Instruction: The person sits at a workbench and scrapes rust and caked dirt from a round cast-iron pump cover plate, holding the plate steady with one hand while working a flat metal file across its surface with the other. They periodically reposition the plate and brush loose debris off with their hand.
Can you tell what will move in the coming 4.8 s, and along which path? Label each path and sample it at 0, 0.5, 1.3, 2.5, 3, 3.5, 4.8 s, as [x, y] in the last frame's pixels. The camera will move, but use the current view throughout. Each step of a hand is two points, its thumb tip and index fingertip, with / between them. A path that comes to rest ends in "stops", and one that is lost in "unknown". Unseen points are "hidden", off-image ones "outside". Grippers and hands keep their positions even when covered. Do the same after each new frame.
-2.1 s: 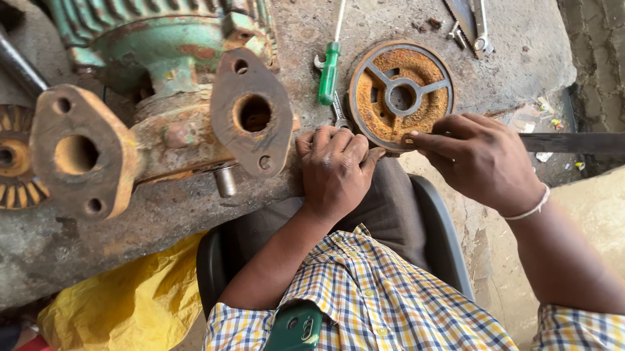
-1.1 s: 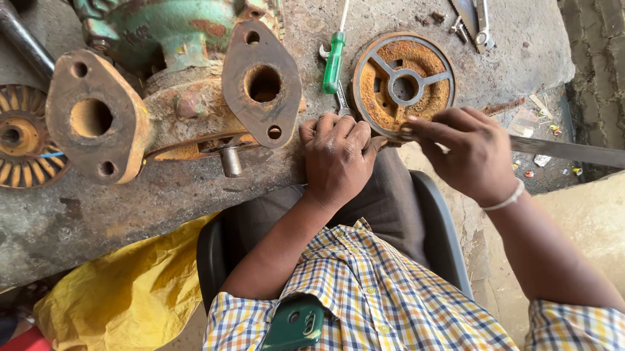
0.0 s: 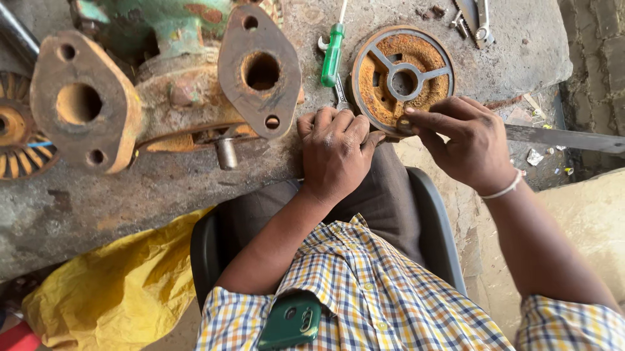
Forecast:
long flat dark metal blade: [527, 135] [556, 147] [550, 64] [543, 74] [536, 68] [539, 66] [529, 131]
right hand: [416, 127]/[407, 115] [430, 134]/[422, 119] [426, 102]/[425, 90] [422, 107]/[420, 96] [411, 104]/[411, 89] [416, 104]/[412, 91] [410, 102]/[416, 92]

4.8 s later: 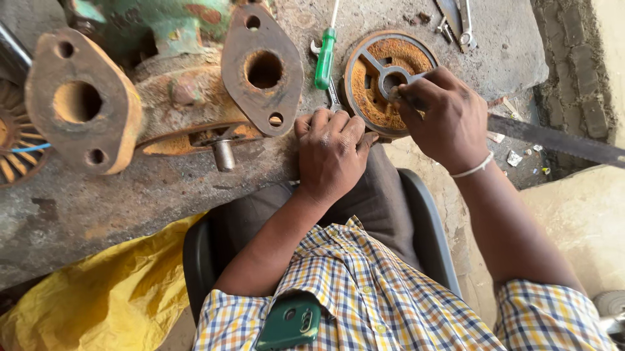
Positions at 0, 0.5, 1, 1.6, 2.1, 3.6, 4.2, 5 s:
long flat dark metal blade: [514, 129] [505, 138] [503, 136] [556, 126] [559, 107] [576, 126] [575, 101] [462, 229]
left hand: [375, 137]/[359, 133] [376, 137]/[362, 129] [377, 134]/[362, 130] [378, 136]/[359, 135] [377, 137]/[358, 135] [377, 136]/[360, 133] [377, 137]/[359, 135] [373, 149]/[355, 158]
right hand: [400, 104]/[406, 94] [393, 98]/[402, 92] [390, 86]/[403, 85] [435, 79]/[441, 71] [441, 74]/[445, 69] [467, 76]/[468, 74] [447, 62]/[455, 71] [412, 197]/[413, 180]

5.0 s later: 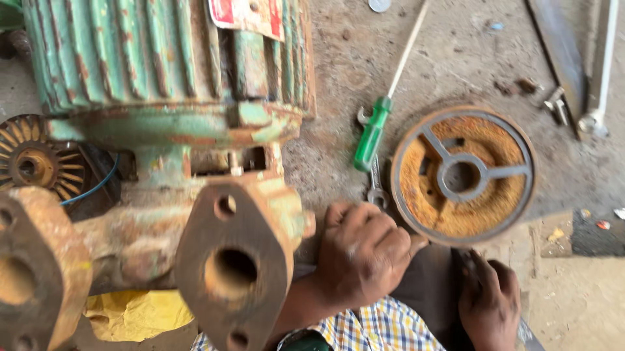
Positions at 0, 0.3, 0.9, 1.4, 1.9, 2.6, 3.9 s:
long flat dark metal blade: [527, 337] [529, 338] [533, 347] [527, 337] [571, 338] outside outside
left hand: [420, 242]/[395, 249] [423, 243]/[397, 246] [406, 250]/[376, 257] [417, 243]/[388, 246] [424, 246]/[388, 265] [422, 233]/[410, 217] [427, 229]/[412, 201]
right hand: [467, 272]/[474, 252] [467, 271]/[475, 251] [460, 279]/[470, 255] [464, 270]/[472, 246] [463, 280]/[472, 265] [525, 254]/[527, 246] [460, 239]/[439, 215]

